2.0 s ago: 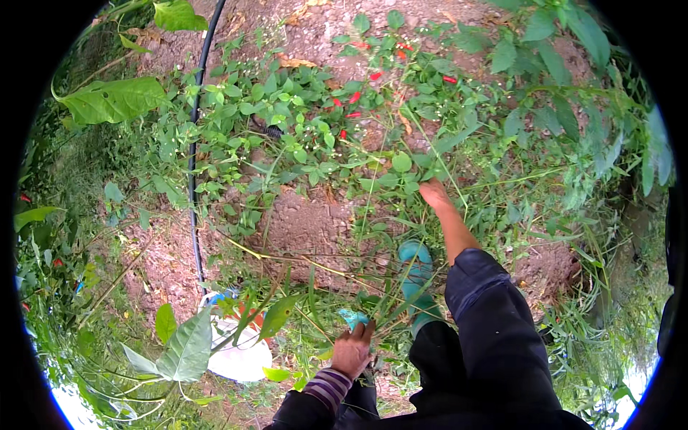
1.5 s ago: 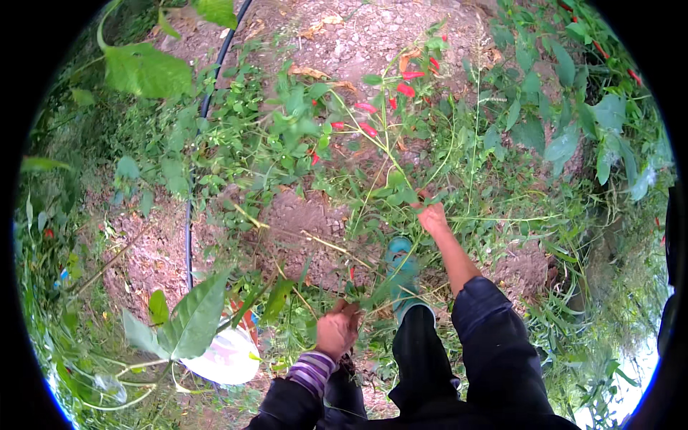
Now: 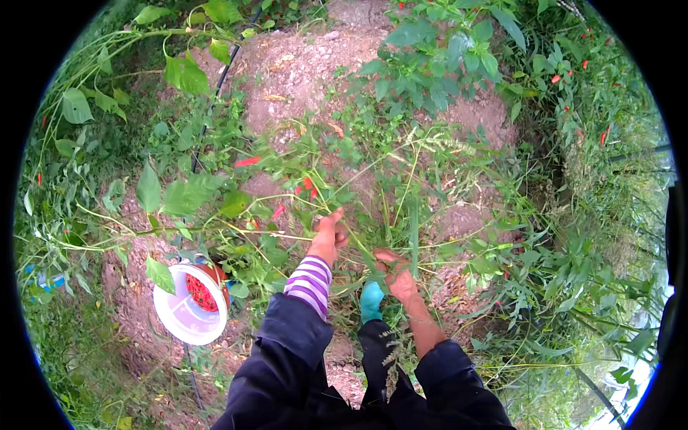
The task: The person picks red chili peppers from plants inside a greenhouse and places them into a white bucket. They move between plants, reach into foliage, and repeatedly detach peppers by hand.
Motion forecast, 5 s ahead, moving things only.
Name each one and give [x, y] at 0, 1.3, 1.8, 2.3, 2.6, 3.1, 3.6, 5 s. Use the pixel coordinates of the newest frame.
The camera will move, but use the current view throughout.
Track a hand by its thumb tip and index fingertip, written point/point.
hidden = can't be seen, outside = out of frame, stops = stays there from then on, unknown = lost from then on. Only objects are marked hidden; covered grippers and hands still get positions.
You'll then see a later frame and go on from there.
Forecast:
leafy chili plant branch: [317, 199] [278, 314] [331, 329] [356, 333] [364, 327] [368, 314] [363, 313] [359, 296]
left hand: [343, 206]/[345, 210] [345, 377]/[351, 366] [333, 311]/[330, 294] [359, 316]/[365, 297] [359, 324]/[370, 302] [350, 319]/[360, 299] [353, 313]/[360, 291] [348, 299]/[353, 285]
right hand: [380, 264]/[377, 255] [306, 291]/[311, 287] [343, 334]/[338, 329] [383, 308]/[396, 309] [404, 318]/[404, 315] [399, 307]/[396, 305] [374, 324]/[378, 318] [369, 307]/[366, 308]

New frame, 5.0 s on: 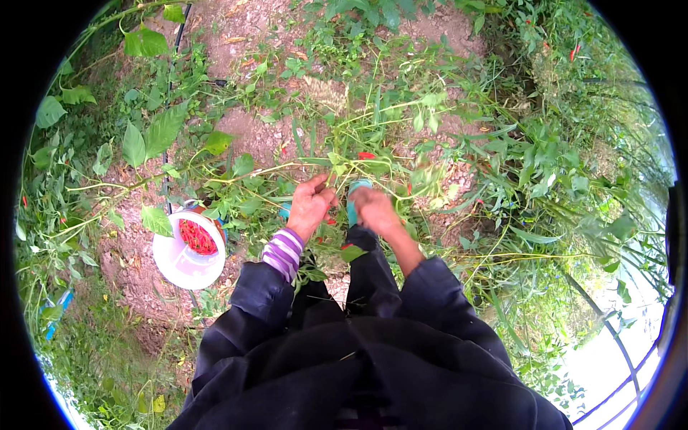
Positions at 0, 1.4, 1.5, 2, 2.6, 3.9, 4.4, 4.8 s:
leafy chili plant branch: [342, 191] [335, 206] [334, 205] [337, 201] [338, 205] [348, 203] [342, 204] [349, 206]
handful of red chili peppers: hidden hidden hidden hidden hidden hidden [378, 218] [361, 255]
left hand: [331, 192]/[334, 180] [320, 171]/[324, 177] [312, 165]/[315, 171] [323, 155]/[328, 161] [314, 152]/[319, 155] [337, 190]/[344, 180] [330, 190]/[340, 197] [357, 208]/[356, 201]
right hand: [353, 202]/[351, 205] [353, 217]/[359, 210] [365, 226]/[377, 222] [348, 233]/[348, 222] [323, 266]/[330, 265] [365, 180]/[367, 185] [369, 195]/[373, 212] [343, 239]/[348, 233]

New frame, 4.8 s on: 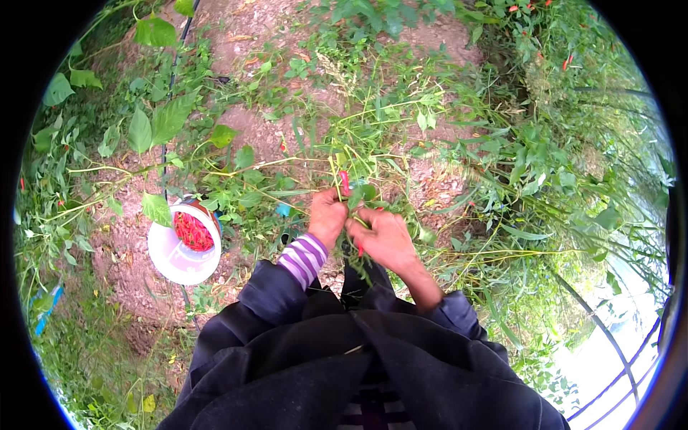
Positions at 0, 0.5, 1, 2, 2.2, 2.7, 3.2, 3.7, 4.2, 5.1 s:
leafy chili plant branch: [349, 199] [340, 193] [335, 186] [324, 189] [323, 187] [345, 176] [349, 200] [347, 195] [331, 190] [311, 173]
handful of red chili peppers: [361, 245] hidden hidden hidden hidden [398, 172] hidden hidden hidden [384, 193]
left hand: [357, 202]/[355, 196] [352, 212]/[353, 206] [329, 168]/[331, 180] [314, 199]/[315, 206] [312, 197]/[312, 207] [307, 179]/[293, 149] [333, 177]/[339, 182] [327, 167]/[332, 168] [311, 169]/[321, 170] [284, 159]/[300, 155]
right hand: [345, 229]/[349, 224] [344, 181]/[352, 180] [330, 189]/[339, 180] [356, 177]/[358, 164] [344, 169]/[349, 159] [382, 180]/[386, 175] [347, 212]/[344, 194] [380, 195]/[379, 193] [333, 199]/[333, 199] [363, 170]/[362, 174]

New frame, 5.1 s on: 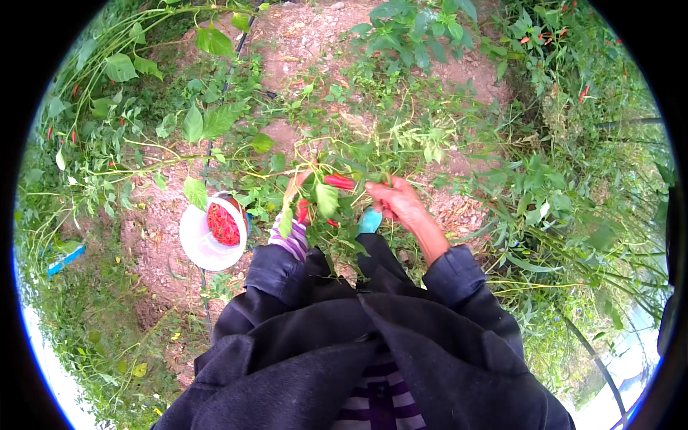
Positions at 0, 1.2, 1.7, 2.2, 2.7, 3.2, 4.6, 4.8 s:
leafy chili plant branch: [328, 183] [370, 164] [363, 159] [328, 218] [321, 219] hidden [320, 208] [308, 218]
handful of red chili peppers: [387, 209] hidden hidden [261, 209] [224, 197] hidden [235, 199] [191, 242]
left hand: [309, 169]/[323, 168] [340, 171]/[332, 174] [350, 190]/[348, 184] [321, 174]/[324, 175] [308, 196]/[307, 180] [309, 201]/[322, 191] [318, 224]/[316, 219] [314, 233]/[312, 227]
right hand: [370, 185]/[370, 190] [363, 189]/[363, 187] [338, 215]/[339, 211] [234, 184]/[235, 170] [199, 166]/[205, 173] [294, 218]/[293, 203] [210, 194]/[217, 188] [178, 224]/[192, 199]

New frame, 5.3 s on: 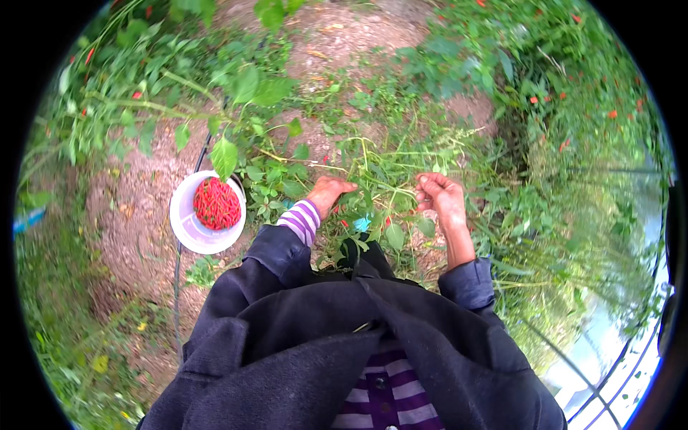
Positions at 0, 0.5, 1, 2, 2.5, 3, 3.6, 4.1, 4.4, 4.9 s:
leafy chili plant branch: [368, 193] [372, 196] [377, 215] [376, 210] [376, 196] [359, 197] [346, 193] [355, 192] stops
left hand: [354, 185]/[356, 182] [365, 181]/[366, 185] [381, 188]/[384, 197] [397, 187]/[384, 194] [379, 171]/[372, 180] [366, 176]/[367, 185] [355, 176]/[345, 178] [355, 155]/[358, 166] [360, 157]/[367, 166] [356, 177]/[360, 180]
right hand: [422, 177]/[419, 175] [414, 213]/[412, 204] [397, 226]/[400, 221] [393, 206]/[396, 203] [420, 228]/[425, 223] [376, 206]/[373, 202] [369, 205]/[368, 203] [387, 200]/[383, 199] [369, 194]/[376, 194] [382, 196]/[390, 196]

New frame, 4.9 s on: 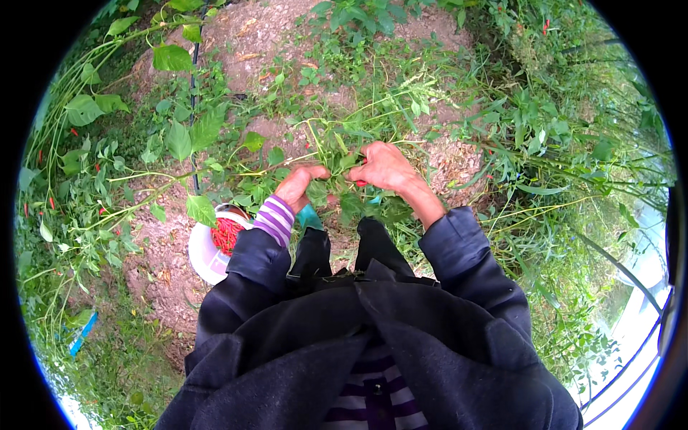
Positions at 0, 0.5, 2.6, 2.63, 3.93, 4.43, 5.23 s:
leafy chili plant branch: [335, 177] [330, 182] [328, 183] [330, 183] [296, 118] hidden hidden
handful of red chili peppers: [361, 178] [396, 149] hidden hidden [374, 176] [360, 132] [338, 136]
left hand: [317, 169]/[326, 169] [305, 169]/[319, 169] [333, 167]/[327, 170] [331, 165]/[325, 169] [276, 110]/[249, 103] [346, 169]/[329, 147] [311, 98]/[295, 61]
right hand: [351, 177]/[363, 170] [375, 146]/[379, 145] [330, 195]/[335, 199] [329, 200]/[332, 203] [372, 156]/[359, 161] [392, 95]/[352, 92] [378, 76]/[302, 93]

